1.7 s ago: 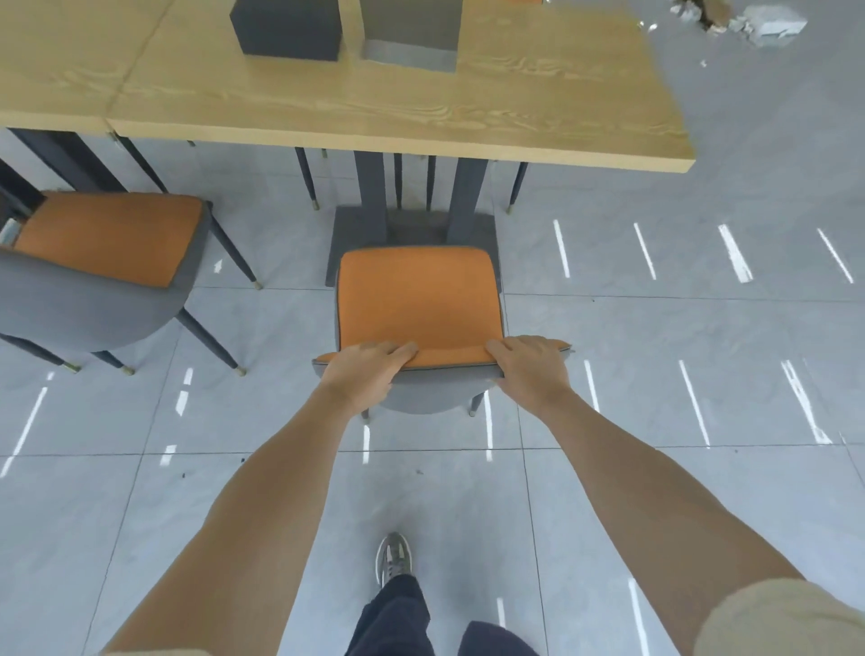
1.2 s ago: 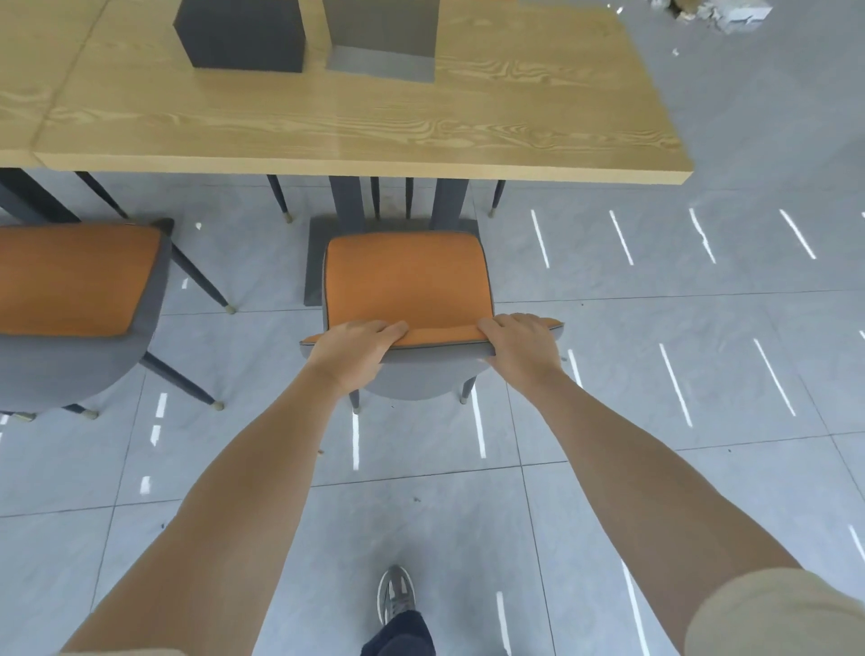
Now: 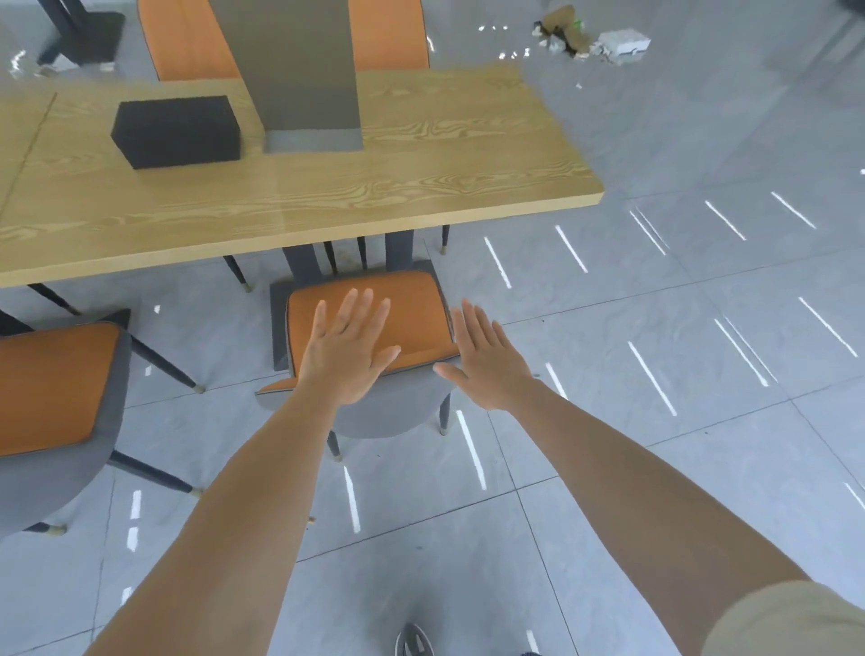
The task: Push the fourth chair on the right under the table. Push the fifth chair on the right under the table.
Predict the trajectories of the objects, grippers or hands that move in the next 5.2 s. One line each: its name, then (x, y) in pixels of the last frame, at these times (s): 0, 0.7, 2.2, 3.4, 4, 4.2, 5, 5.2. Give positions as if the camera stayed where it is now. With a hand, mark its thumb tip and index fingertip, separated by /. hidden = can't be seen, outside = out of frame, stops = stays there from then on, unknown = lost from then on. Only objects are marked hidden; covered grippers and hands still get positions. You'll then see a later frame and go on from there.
orange and grey chair: (186, 41) (186, 41) (186, 41) (186, 41) (186, 41) (186, 41) (226, 75) (222, 79)
left hand: (397, 341)/(384, 291) (611, 202)/(593, 164) (549, 22)/(531, 5) outside outside outside (212, 3)/(207, 8) (208, 1)/(205, 8)
right hand: (435, 359)/(457, 302) (654, 213)/(676, 169) (574, 2)/outside outside outside outside (166, 1)/(160, 4) outside/(158, 2)

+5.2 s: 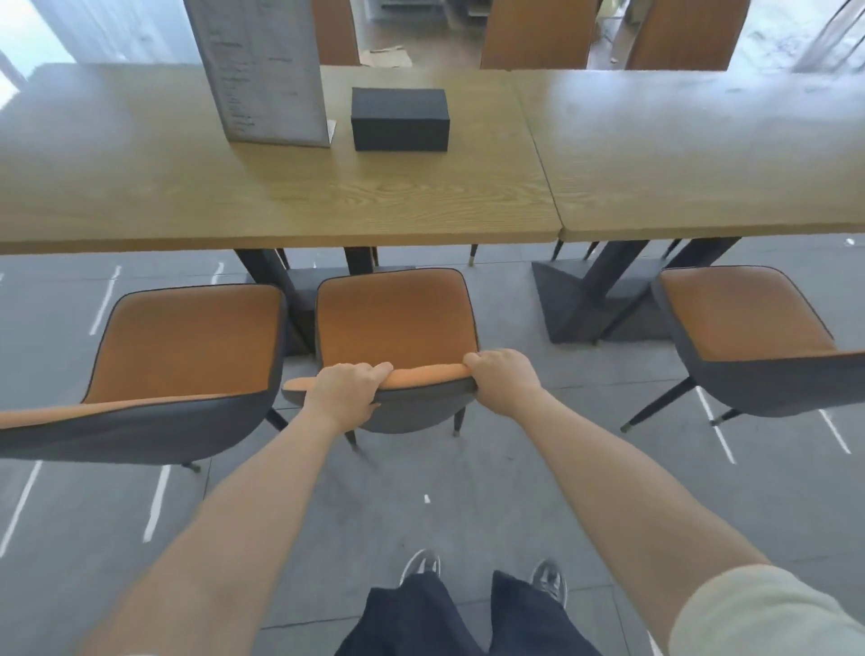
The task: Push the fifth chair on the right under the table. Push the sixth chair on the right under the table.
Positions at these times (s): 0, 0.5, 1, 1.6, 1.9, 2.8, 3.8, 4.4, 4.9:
orange and grey chair: (397, 352) (457, 355) (529, 341) (525, 344) (523, 342) (530, 340) stops
orange and grey chair: (176, 375) (176, 375) (176, 375) (176, 375) (176, 375) (176, 375) (176, 375) (179, 373) (218, 377)
left hand: (380, 392)/(387, 363) (479, 395)/(488, 361) (585, 369)/(591, 340) (589, 369)/(595, 346) (618, 382)/(601, 335) (187, 358)/(143, 301) outside outside (18, 438)/(48, 426)
right hand: (479, 370)/(474, 363) (585, 365)/(574, 362) (688, 357)/(676, 354) (682, 368)/(679, 359) (662, 382)/(657, 342) (243, 359)/(262, 285) outside/(5, 362) (68, 418)/(71, 416) (174, 415)/(173, 414)

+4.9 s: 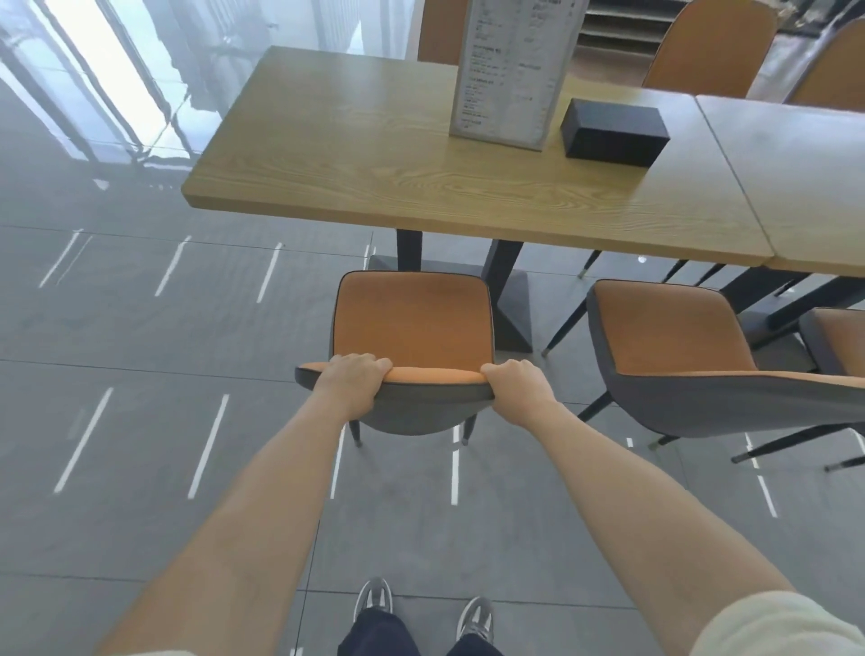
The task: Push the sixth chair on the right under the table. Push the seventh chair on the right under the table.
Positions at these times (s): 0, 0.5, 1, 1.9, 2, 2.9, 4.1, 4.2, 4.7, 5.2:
orange and grey chair: (412, 352) (458, 346) (484, 357) stops
left hand: (366, 380)/(380, 374) (416, 365)/(431, 360) (463, 397)/(454, 331) (849, 452)/(855, 387) outside outside outside outside outside outside
right hand: (504, 381)/(491, 380) (556, 376)/(541, 375) (521, 393)/(548, 342) outside outside outside outside outside outside outside

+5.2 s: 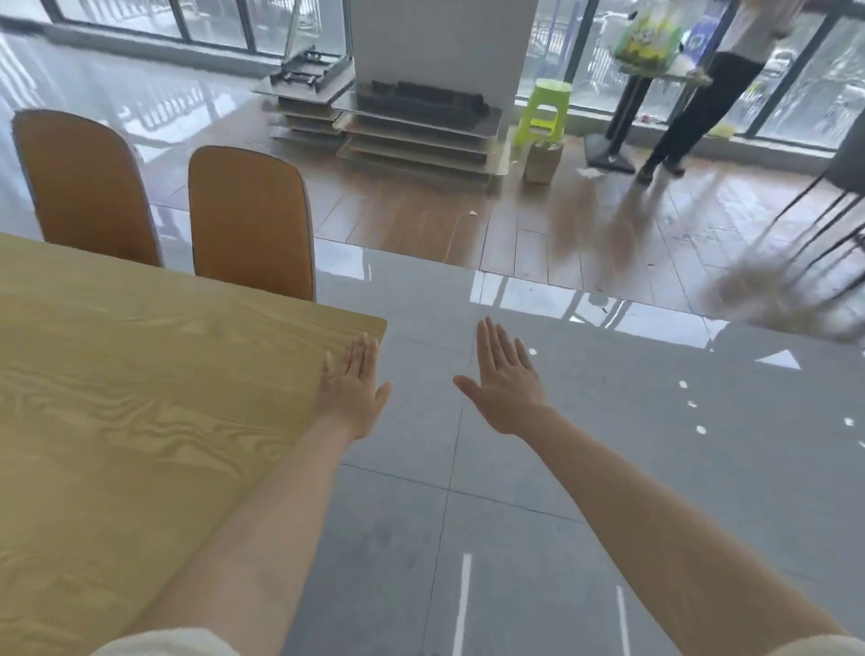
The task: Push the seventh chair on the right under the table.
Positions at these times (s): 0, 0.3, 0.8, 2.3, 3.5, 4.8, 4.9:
orange and grey chair: (88, 189) (88, 189) (88, 189) (88, 189) (74, 219) (30, 245) (30, 248)
left hand: (388, 376)/(368, 335) (397, 304)/(371, 277) (369, 222)/(338, 203) (121, 96)/(88, 105) (95, 140)/(64, 145) (37, 138)/(17, 141) (38, 137)/(18, 140)
right hand: (457, 372)/(480, 321) (458, 285)/(468, 246) (408, 193)/(403, 164) (132, 94)/(98, 78) (60, 126)/(27, 130) outside outside

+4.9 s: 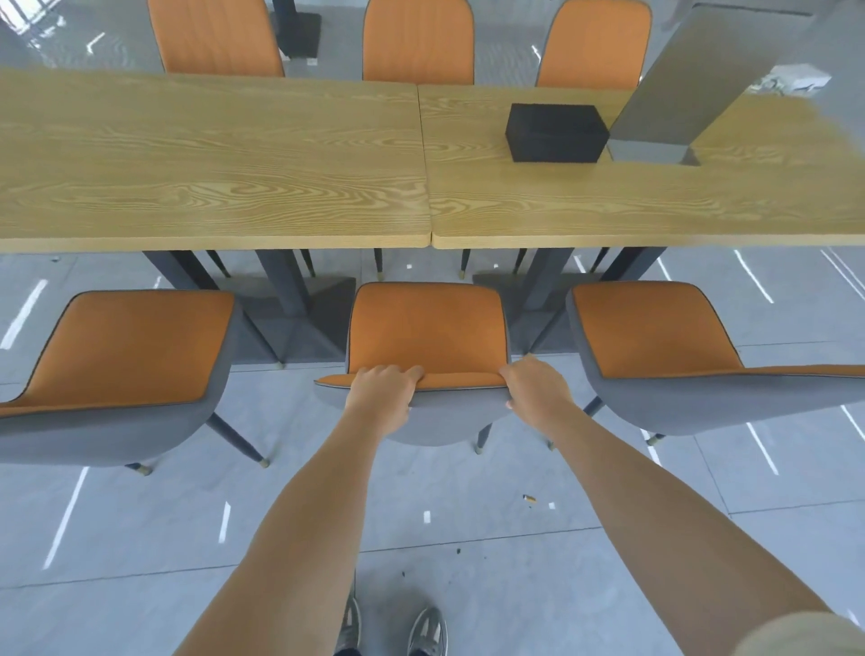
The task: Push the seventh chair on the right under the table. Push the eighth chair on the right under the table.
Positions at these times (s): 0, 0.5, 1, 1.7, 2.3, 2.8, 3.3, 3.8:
orange and grey chair: (122, 379) (122, 379) (122, 379) (122, 379) (75, 380) (52, 386) (9, 385) outside
left hand: (401, 394)/(415, 368) (428, 402)/(415, 368) (246, 379)/(215, 308) outside outside outside outside outside
right hand: (517, 390)/(510, 387) (513, 395)/(511, 364) (315, 385)/(354, 299) outside outside outside (8, 439)/(22, 409) outside/(56, 366)

